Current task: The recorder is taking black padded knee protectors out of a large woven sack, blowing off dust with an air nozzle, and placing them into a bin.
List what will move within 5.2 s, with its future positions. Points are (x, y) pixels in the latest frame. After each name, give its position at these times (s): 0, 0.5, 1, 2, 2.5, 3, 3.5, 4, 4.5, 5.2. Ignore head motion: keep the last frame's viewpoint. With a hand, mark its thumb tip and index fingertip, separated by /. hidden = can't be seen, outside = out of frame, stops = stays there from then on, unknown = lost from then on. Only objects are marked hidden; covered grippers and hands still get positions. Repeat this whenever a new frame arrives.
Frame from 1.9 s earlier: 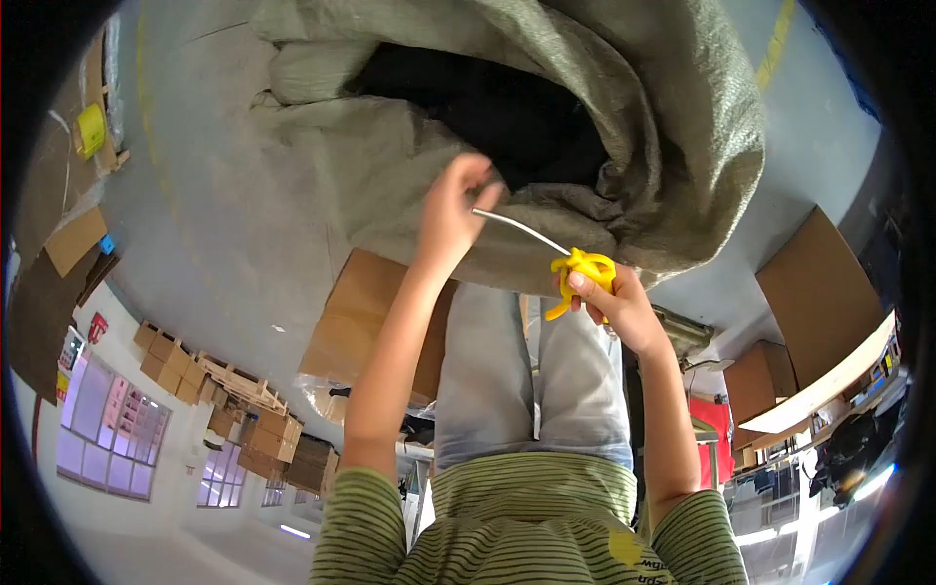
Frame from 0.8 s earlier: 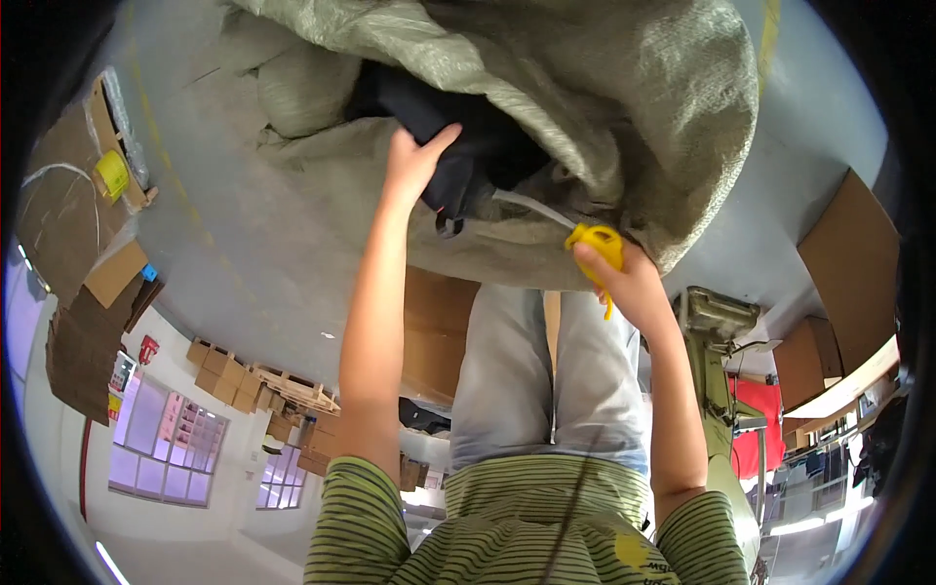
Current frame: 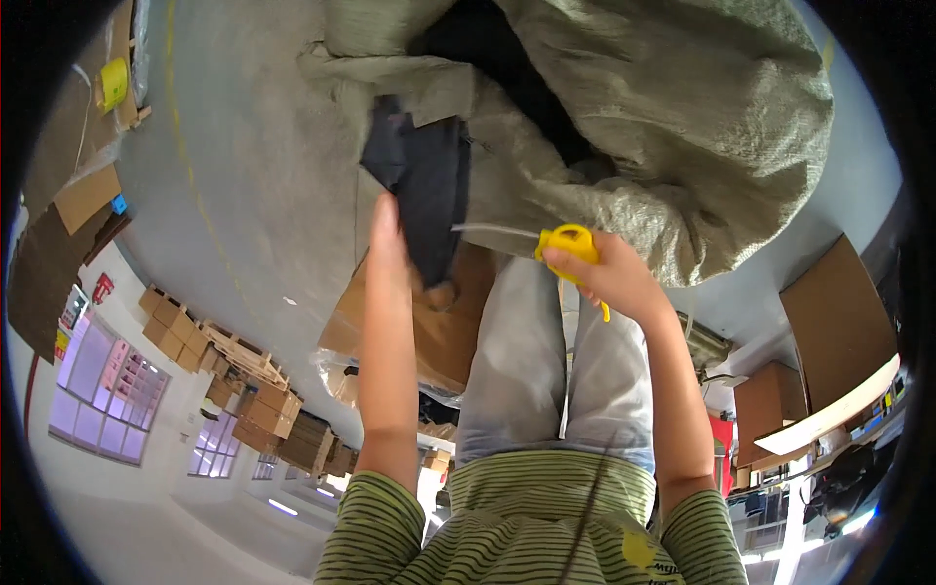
yellow air blow gun: (570, 247) (576, 253) (631, 223) (629, 236) (596, 258) (608, 221) (567, 230) (547, 210) (564, 234) (570, 211)
black padded knee protectors: (424, 183) (347, 418) hidden hidden hidden hidden hidden hidden hidden hidden
black padded knee protectors: hidden hidden hidden (452, 91) (447, 133) (438, 122) (408, 135) (407, 154) (392, 154) (385, 170)
left hand: (387, 186)/(405, 170) (381, 405)/(398, 391) (427, 214)/(443, 216) (490, 125)/(469, 79) (428, 128)/(405, 129) (394, 140)/(402, 147) (360, 170)/(378, 167) (361, 179)/(388, 177) (400, 181)/(419, 175) (384, 197)/(395, 192)
right hand: (549, 253)/(569, 261) (555, 259)/(575, 280) (610, 224)/(612, 247) (621, 228)/(597, 241) (581, 258)/(585, 276) (587, 220)/(602, 245) (548, 225)/(573, 243) (518, 228)/(544, 239) (546, 227)/(566, 253) (548, 212)/(569, 236)

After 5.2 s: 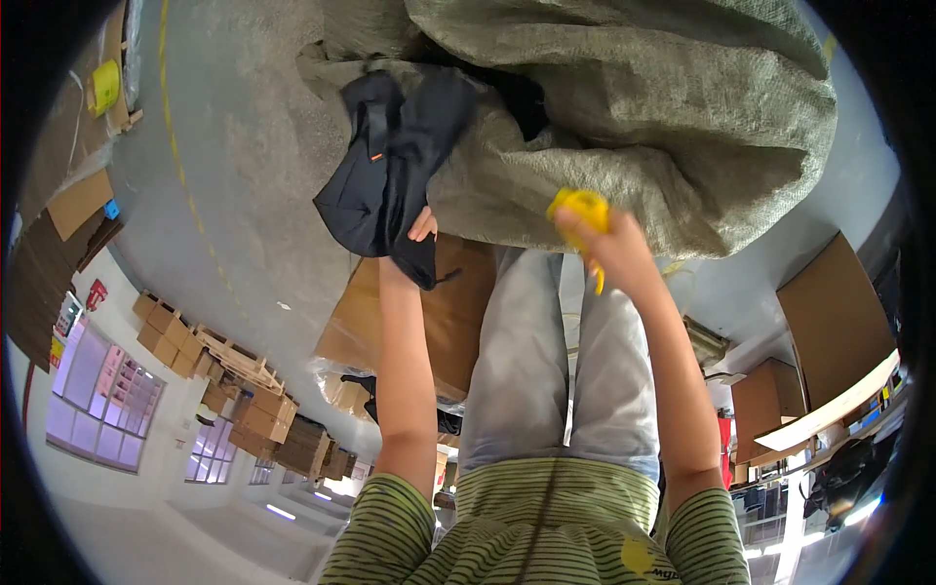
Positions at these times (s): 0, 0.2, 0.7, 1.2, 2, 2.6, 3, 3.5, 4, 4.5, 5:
yellow air blow gun: (582, 214) (601, 206) (546, 238) (551, 219) (557, 266) (554, 273) (535, 91) (738, 100) (694, 145) (622, 197) (608, 203)
large green woven sack: (592, 114) (592, 114) (592, 114) (592, 114) (592, 114) (592, 114) (570, 99) (587, 121) (597, 127) stops
black padded knee protectors: (392, 168) (416, 179) (399, 197) (418, 205) (427, 300) (396, 419) hidden hidden hidden hidden hidden
black padded knee protectors: hidden hidden hidden hidden hidden hidden hidden hidden hidden (461, 142) (422, 165)
left hand: (390, 196)/(402, 191) (387, 192)/(409, 174) (353, 214)/(367, 200) (364, 226)/(381, 212) (386, 311)/(396, 307) (371, 449)/(351, 451) (490, 123)/(491, 106) (558, 245)/(556, 244) (529, 131)/(470, 128) (446, 114)/(421, 112) (407, 140)/(423, 154)
right hand: (560, 215)/(580, 239) (580, 203)/(596, 224) (528, 239)/(563, 241) (527, 230)/(557, 232) (523, 267)/(546, 284) (540, 285)/(571, 300) (525, 72)/(543, 110) (732, 75)/(730, 100) (688, 129)/(670, 150) (596, 201)/(611, 230) (577, 208)/(587, 236)

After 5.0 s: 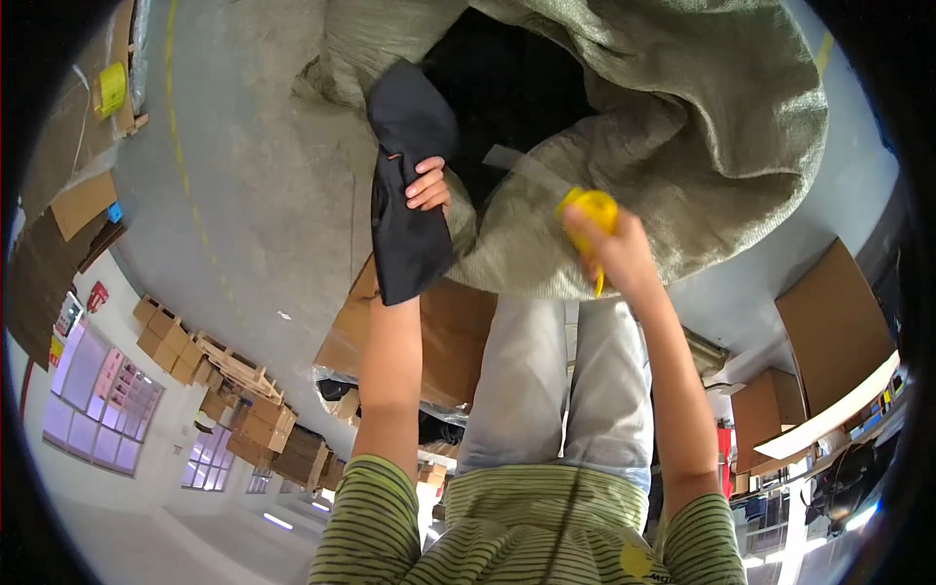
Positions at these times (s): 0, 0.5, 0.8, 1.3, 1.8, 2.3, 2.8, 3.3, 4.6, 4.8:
yellow air blow gun: (589, 215) (624, 237) (604, 240) (599, 224) (632, 236) (635, 211) (596, 184) (586, 229) (615, 225) (609, 265)
black padded knee protectors: (411, 183) (346, 387) (392, 428) hidden hidden hidden hidden hidden hidden hidden
black padded knee protectors: hidden hidden hidden hidden hidden (481, 141) (405, 126) (378, 152) (373, 233) (415, 218)
left hand: (396, 159)/(411, 172) (321, 385)/(335, 377) (352, 444)/(365, 450) (376, 295)/(371, 285) (471, 161)/(469, 111) (487, 157)/(479, 130) (350, 121)/(346, 127) (363, 152)/(385, 125) (411, 194)/(433, 205) (400, 218)/(424, 222)
right hand: (559, 222)/(570, 248) (603, 230)/(602, 254) (591, 231)/(583, 246) (586, 213)/(577, 233) (626, 224)/(605, 240) (633, 196)/(610, 213) (566, 186)/(581, 220) (576, 217)/(590, 238) (599, 220)/(607, 254) (591, 268)/(610, 296)

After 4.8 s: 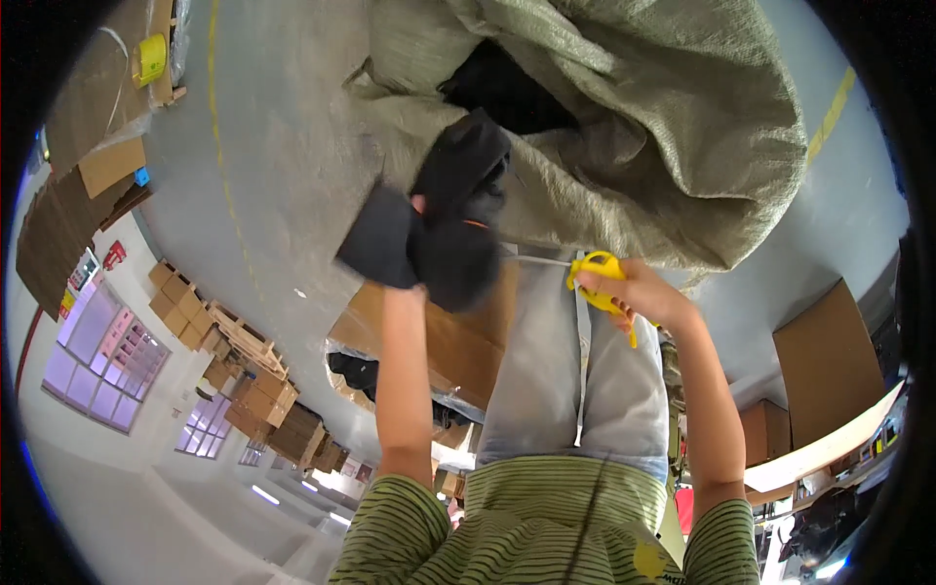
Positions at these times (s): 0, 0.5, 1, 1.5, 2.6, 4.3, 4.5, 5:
yellow air blow gun: (598, 276) (570, 290) (573, 284) (631, 214) (609, 241) (558, 288) (562, 280) (577, 154)
black padded knee protectors: (436, 216) (361, 358) (392, 387) hidden hidden hidden hidden hidden
black padded knee protectors: hidden hidden hidden hidden (488, 102) (340, 378) (373, 427) hidden
left hand: (423, 216)/(444, 222) (317, 367)/(323, 369) (368, 408)/(353, 410) (557, 96)/(526, 82) (515, 103)/(503, 85) (339, 386)/(348, 386) (363, 436)/(367, 433) (520, 126)/(515, 96)
right hand: (580, 278)/(597, 304) (549, 289)/(560, 306) (551, 285)/(572, 296) (620, 210)/(611, 229) (598, 232)/(599, 240) (537, 294)/(551, 306) (545, 286)/(557, 295) (555, 147)/(559, 170)

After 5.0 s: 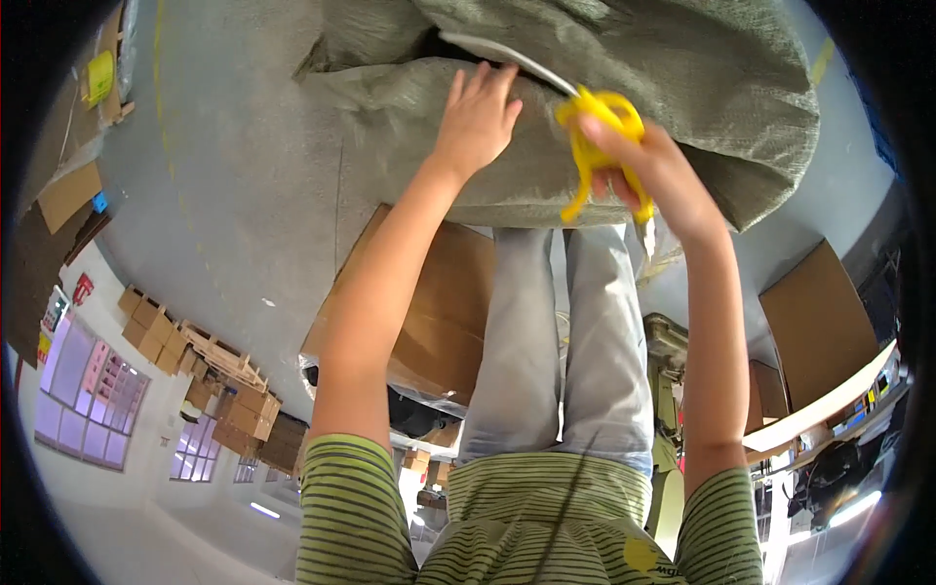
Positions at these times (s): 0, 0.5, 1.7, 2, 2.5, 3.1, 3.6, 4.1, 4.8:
yellow air blow gun: (603, 129) (628, 113) (641, 264) (612, 267) (524, 277) (509, 303) (596, 307) (638, 302) (635, 306)
large green woven sack: (578, 102) (569, 154) (596, 140) (560, 96) stops
black padded knee protectors: hidden hidden hidden (397, 160) (220, 174) (170, 327) (388, 198) (492, 212) (465, 203)
left hand: (519, 99)/(514, 65) (577, 333)/(584, 330) (525, 142)/(496, 113) (433, 164)/(421, 163) (240, 198)/(220, 205) (155, 369)/(156, 369) (335, 179)/(354, 171) (451, 189)/(473, 190) (465, 228)/(438, 210)
right hand: (583, 119)/(577, 147) (624, 99)/(624, 131) (646, 252)/(636, 261) (596, 270)/(608, 295) (498, 288)/(520, 304) (478, 316)/(494, 308) (573, 321)/(596, 292) (632, 300)/(642, 285) (616, 312)/(631, 323)

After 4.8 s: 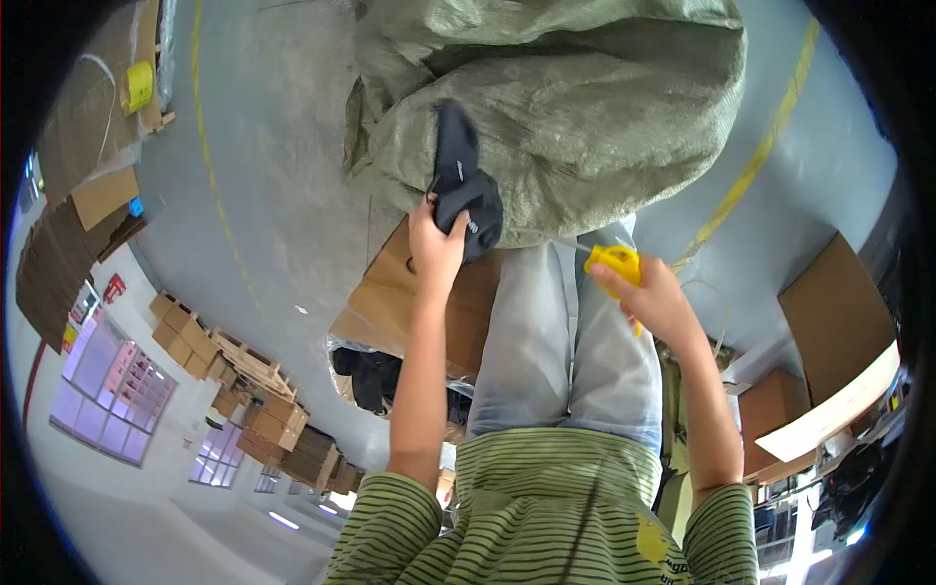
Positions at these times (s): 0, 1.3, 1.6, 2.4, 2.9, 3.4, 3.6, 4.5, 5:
yellow air blow gun: (616, 268) (516, 52) (485, 63) (704, 80) (826, 124) hidden (858, 122) (710, 273) (636, 238)
large green woven sack: (548, 110) (549, 106) (506, 106) (576, 157) (624, 133) (626, 63) (585, 81) stops
black padded knee protectors: hidden hidden hidden hidden hidden hidden hidden (640, 80) (507, 104)
left hand: (464, 210)/(442, 197) (582, 230)/(587, 217) (466, 140)/(429, 122) (634, 395)/(658, 374) (682, 218)/(675, 206) unknown
right hand: (595, 270)/(617, 288) (486, 67)/(518, 94) (456, 79)/(487, 92) (679, 75)/(705, 92) (809, 109)/(815, 117) unknown

